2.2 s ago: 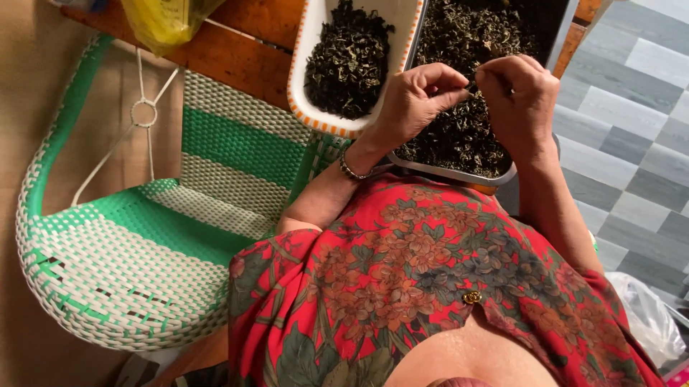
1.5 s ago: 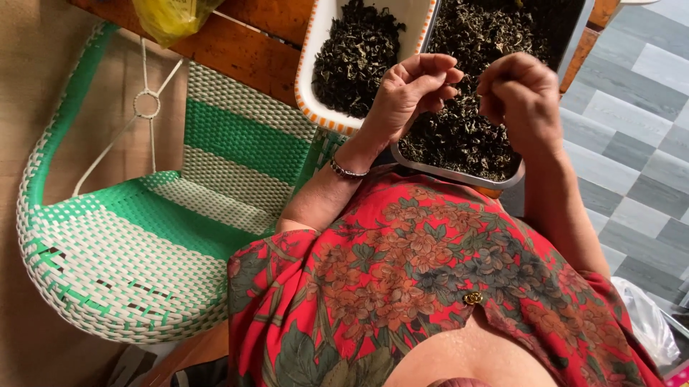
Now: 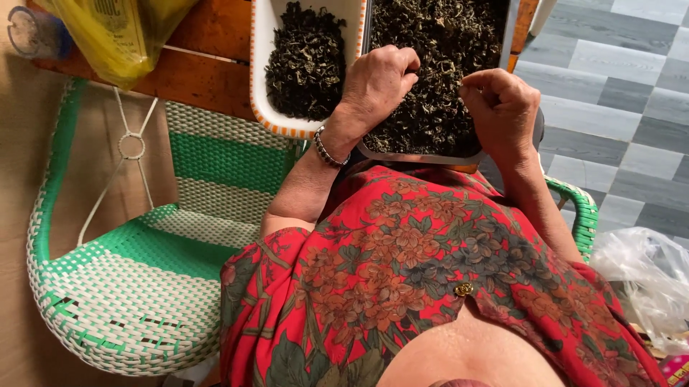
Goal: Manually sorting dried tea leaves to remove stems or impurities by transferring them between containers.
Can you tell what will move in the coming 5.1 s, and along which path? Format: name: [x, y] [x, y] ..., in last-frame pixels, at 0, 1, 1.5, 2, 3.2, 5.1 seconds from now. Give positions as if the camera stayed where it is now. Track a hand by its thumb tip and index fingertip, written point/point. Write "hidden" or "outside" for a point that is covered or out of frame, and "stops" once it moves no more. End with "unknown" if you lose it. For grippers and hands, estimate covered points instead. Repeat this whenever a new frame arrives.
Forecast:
small dried tea stem: hidden [429, 46] [381, 51] [384, 69] [385, 71] hidden
left hand: [416, 76]/[414, 70] [426, 47]/[422, 54] [374, 49]/[370, 47] [365, 60]/[366, 53] [373, 61]/[375, 53] outside
right hand: [466, 88]/[465, 87] [473, 91]/[474, 91] [454, 82]/[450, 83] [434, 4]/outside [436, 20]/[443, 10] [461, 106]/[457, 99]

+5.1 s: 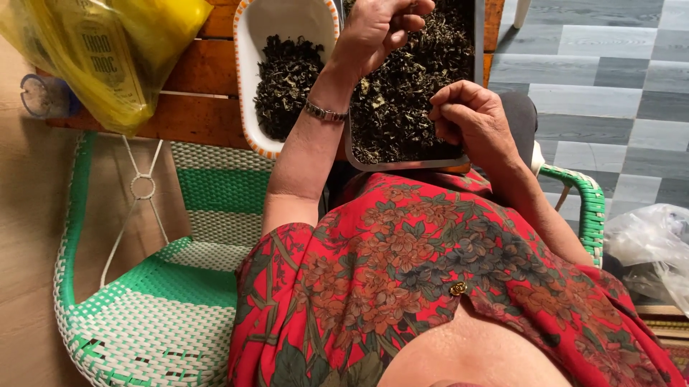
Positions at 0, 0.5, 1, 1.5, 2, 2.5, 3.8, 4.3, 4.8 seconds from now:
right hand: [441, 108]/[436, 102] [440, 110]/[434, 103] [435, 108]/[429, 103] [439, 107]/[433, 100] [463, 21]/[456, 19] [460, 20]/[453, 15] [437, 109]/[436, 101] [445, 105]/[439, 97] [463, 94]/[451, 95]

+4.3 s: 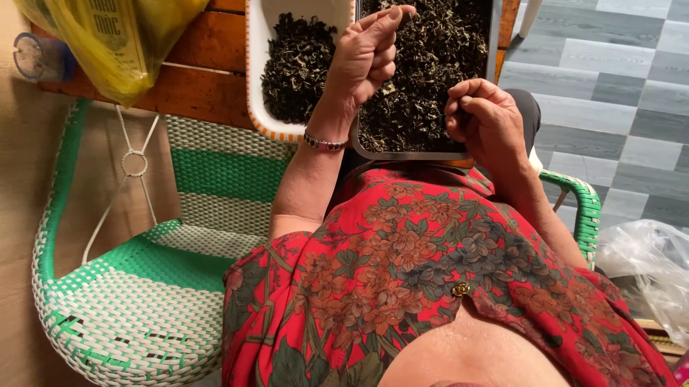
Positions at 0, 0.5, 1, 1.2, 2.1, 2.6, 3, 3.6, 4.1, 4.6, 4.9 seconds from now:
left hand: [395, 14]/[412, 10] [404, 22]/[414, 16] [430, 77]/[429, 59] [418, 68]/[419, 45] [411, 65]/[407, 60] [435, 64]/[457, 64] [445, 63]/[446, 64] [417, 48]/[414, 51] [422, 63]/[420, 65] [409, 72]/[407, 69] [410, 72]/[410, 67]
right hand: [459, 104]/[454, 96] [479, 94]/[466, 94] [491, 77]/[477, 83] [494, 62]/[490, 52] [462, 101]/[460, 98] [461, 104]/[458, 101] [464, 104]/[460, 103] [465, 105]/[464, 103] [467, 88]/[464, 91] [450, 71]/[453, 69] [462, 73]/[461, 75]

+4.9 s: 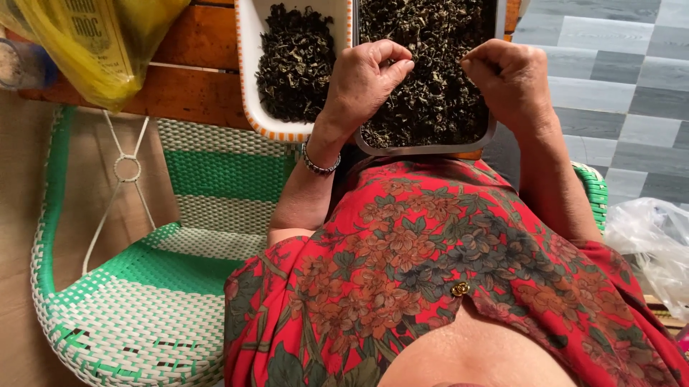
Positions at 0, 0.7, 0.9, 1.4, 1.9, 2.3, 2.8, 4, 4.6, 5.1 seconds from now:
dried tea leaf piece: hidden hidden hidden hidden hidden hidden hidden [400, 45] [381, 59] hidden
left hand: [413, 64]/[413, 60] [380, 79]/[380, 75] [385, 84]/[384, 79] [396, 84]/[395, 78] [410, 75]/[406, 61] [391, 67]/[387, 44] [395, 64]/[391, 53] [398, 55]/[397, 58] [383, 69]/[393, 56] [376, 73]/[390, 59]
right hand: [466, 63]/[466, 65] [462, 65]/[464, 56] [457, 69]/[462, 65] [480, 46]/[483, 49] [469, 70]/[464, 61] [430, 65]/[421, 61] [436, 79]/[442, 74] [433, 67]/[436, 62] [447, 69]/[447, 68] [438, 74]/[439, 76]

